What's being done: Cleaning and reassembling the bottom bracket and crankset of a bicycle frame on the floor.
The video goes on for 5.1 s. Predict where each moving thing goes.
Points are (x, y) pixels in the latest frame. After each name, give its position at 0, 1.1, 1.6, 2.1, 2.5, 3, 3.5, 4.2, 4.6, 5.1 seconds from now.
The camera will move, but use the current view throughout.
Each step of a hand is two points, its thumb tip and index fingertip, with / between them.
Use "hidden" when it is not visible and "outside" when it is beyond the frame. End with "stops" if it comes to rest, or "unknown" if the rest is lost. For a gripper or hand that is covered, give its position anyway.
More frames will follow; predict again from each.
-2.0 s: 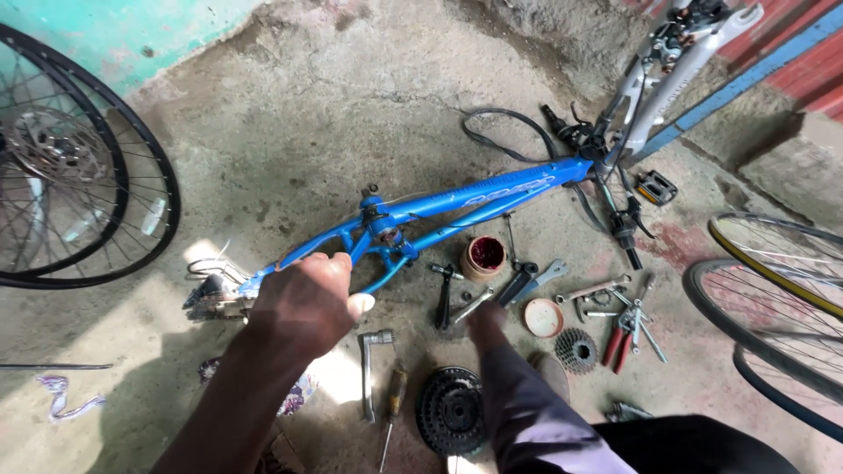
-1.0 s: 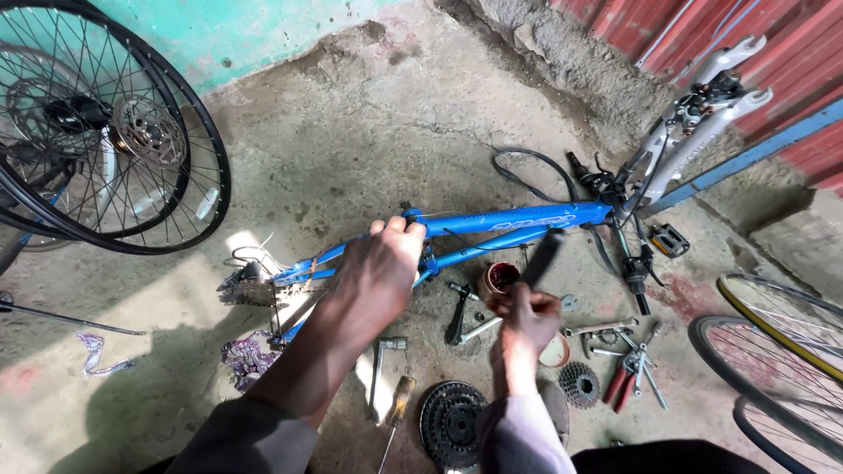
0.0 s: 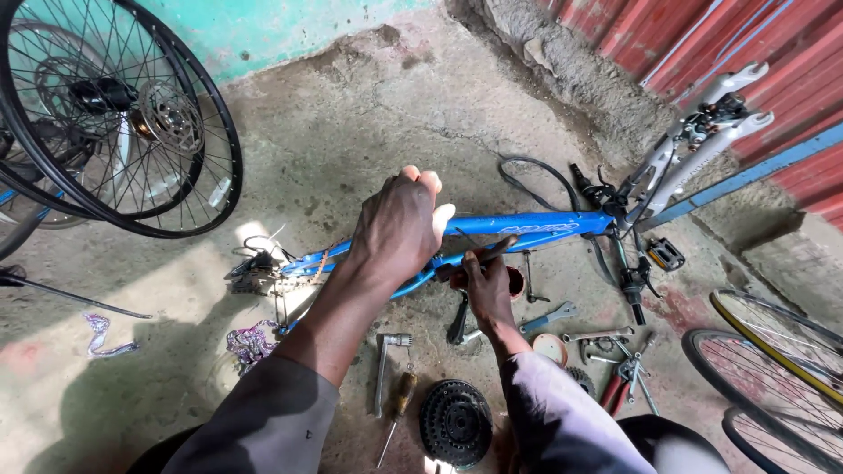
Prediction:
metal crank arm: hidden (414, 195) (409, 183) (413, 183) (414, 183) (412, 184) (412, 182) (401, 154) (393, 138) (399, 138)
left hand: (448, 213)/(432, 195) (417, 202)/(411, 208) (410, 192)/(404, 190) (417, 196)/(409, 189) (420, 192)/(410, 188) (420, 195)/(406, 193) (420, 193)/(404, 196) (412, 169)/(394, 175) (401, 149)/(385, 157) (406, 144)/(386, 155)
right hand: (470, 251)/(468, 260) (415, 268)/(431, 242) (435, 266)/(447, 249) (438, 275)/(442, 250) (447, 276)/(448, 257) (448, 274)/(448, 257) (460, 267)/(438, 254) (465, 205)/(454, 197) (455, 210)/(434, 206) (454, 210)/(431, 211)

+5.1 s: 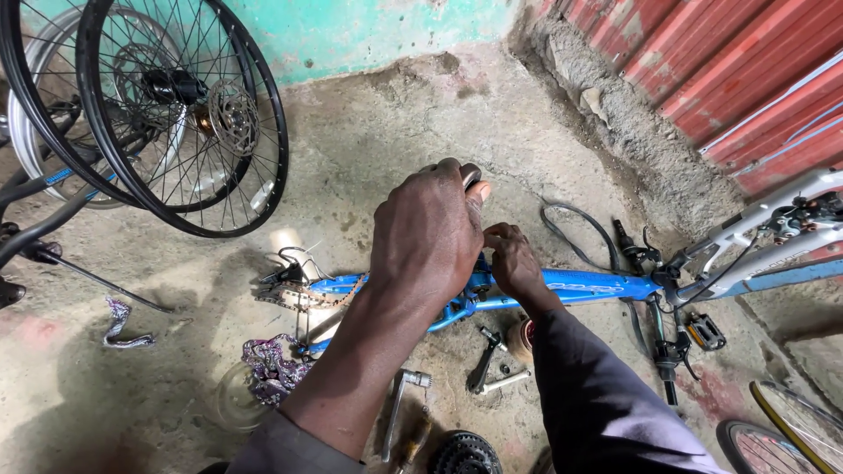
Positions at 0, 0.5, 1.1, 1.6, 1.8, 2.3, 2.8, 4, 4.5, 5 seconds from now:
metal crank arm: (469, 176) (473, 174) (475, 170) (475, 168) (477, 168) (480, 167) (484, 169) stops
right hand: (496, 249)/(473, 246) (487, 254)/(479, 257) (478, 261)/(474, 262) (478, 281)/(478, 277) (478, 264)/(480, 259) (483, 263)/(487, 250) (483, 263)/(483, 242) (502, 213)/(487, 227) (511, 193)/(480, 213) (518, 192)/(483, 208)

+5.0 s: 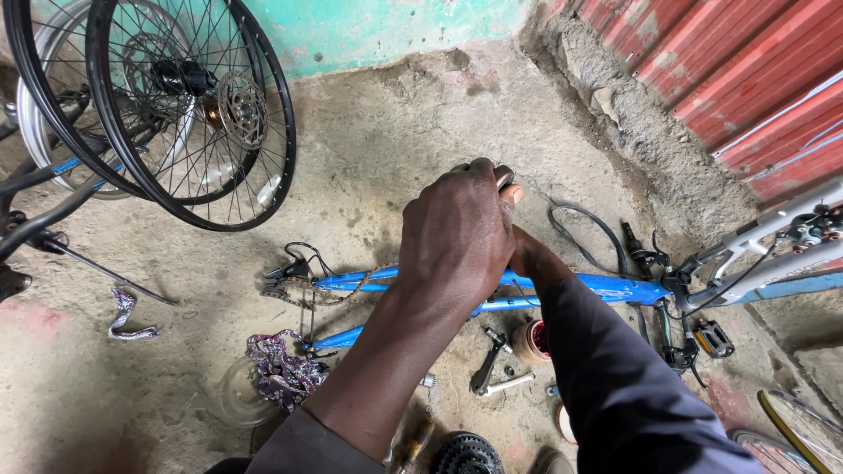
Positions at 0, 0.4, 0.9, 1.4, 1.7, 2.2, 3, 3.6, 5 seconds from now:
right hand: (529, 195)/(492, 210) (531, 201)/(491, 211) (535, 207)/(491, 224) (502, 206)/(482, 232) (507, 203)/(483, 227) (519, 217)/(495, 232) (522, 200)/(485, 214) (522, 197)/(487, 213) (502, 237)/(494, 241)

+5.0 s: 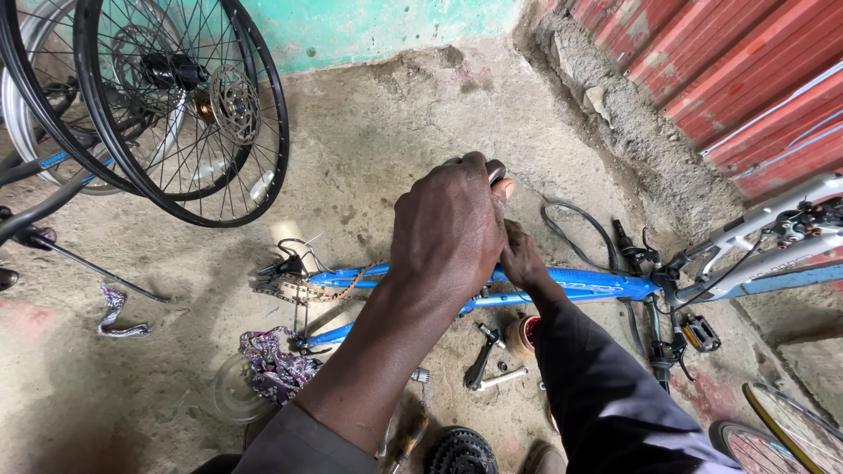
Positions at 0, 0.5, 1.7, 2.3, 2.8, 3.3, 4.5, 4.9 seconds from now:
metal crank arm: (495, 172) (470, 159) (534, 321) (524, 303) (494, 305) (467, 309) stops
purple patterned rag: (277, 365) (277, 365) (277, 365) (277, 365) (277, 365) (277, 365) (545, 327) (536, 275)
left hand: (506, 186)/(479, 193) (486, 167)/(472, 182) (527, 225)/(491, 209) (526, 220)/(493, 208) (524, 239)/(493, 224) (485, 233)/(457, 213) (529, 250)/(516, 291) (494, 234)/(500, 252)
right hand: (495, 230)/(487, 234) (460, 222)/(451, 196) (492, 308)/(538, 311) (485, 299)/(534, 293) (496, 288)/(513, 302) (483, 345)/(454, 339) (555, 279)/(545, 272) (529, 317)/(505, 266)

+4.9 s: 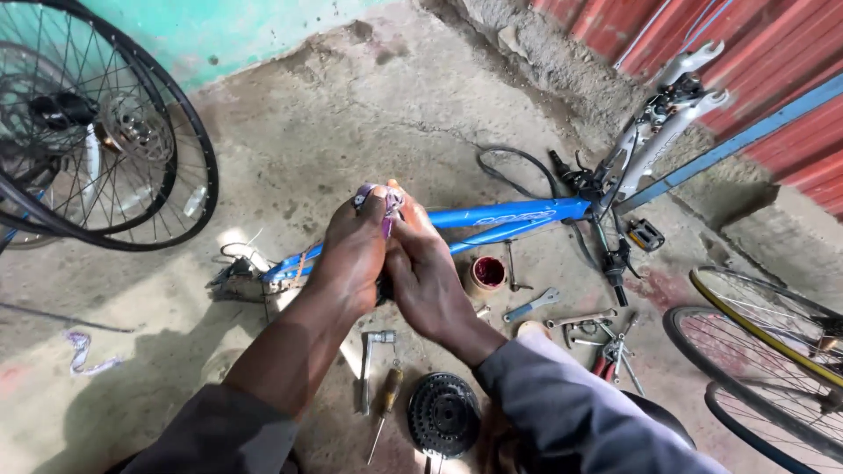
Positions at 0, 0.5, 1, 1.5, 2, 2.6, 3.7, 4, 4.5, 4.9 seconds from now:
purple patterned rag: (387, 211) (393, 252) (401, 251) (391, 215) (394, 245) (406, 315) (319, 341) (335, 360) stops
black chainring crankset: (444, 413) (444, 413) (444, 413) (444, 413) (444, 413) (444, 413) (444, 413) (438, 413) (434, 395) (419, 307)
left hand: (370, 189)/(385, 204) (357, 178)/(381, 195) (371, 185)/(387, 196) (400, 204)/(391, 214) (390, 192)/(381, 213) (414, 270)/(389, 251) (342, 303)/(345, 300) (332, 298)/(323, 295) (369, 307)/(355, 289) (428, 252)/(406, 244)
right hand: (391, 249)/(364, 211) (426, 266)/(404, 259) (420, 225)/(429, 248) (400, 233)/(398, 225) (422, 289)/(440, 281) (397, 289)/(415, 277) (452, 391)/(457, 384) (459, 439)/(452, 422) (453, 404)/(436, 401) (456, 295)/(427, 311)

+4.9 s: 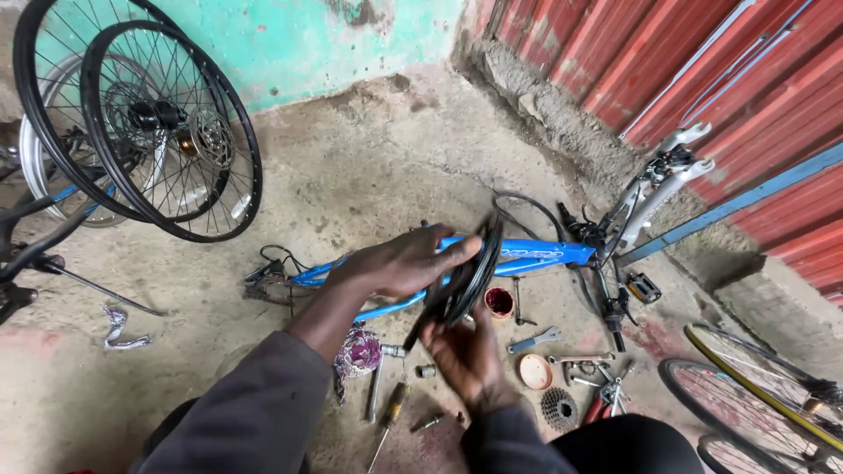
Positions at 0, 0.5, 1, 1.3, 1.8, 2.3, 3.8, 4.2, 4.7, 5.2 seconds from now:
black chainring crankset: (469, 274) (407, 184) (419, 181) (436, 185) (442, 189) (472, 192) (451, 179) (457, 180) (490, 152) (487, 181)
left hand: (476, 237)/(448, 241) (342, 163)/(363, 138) (350, 165)/(391, 145) (361, 170)/(400, 151) (366, 181)/(404, 163) (401, 183)/(423, 186) (393, 185)/(407, 191) (394, 191)/(404, 197) (362, 163)/(408, 167) (404, 194)/(446, 200)
right hand: (481, 296)/(453, 308) (459, 264)/(449, 270) (433, 309)/(420, 303) (439, 287)/(416, 302) (457, 261)/(423, 292) (465, 249)/(453, 269) (481, 271)/(503, 235) (474, 274)/(500, 237) (497, 248)/(489, 225) (482, 246)/(462, 232)

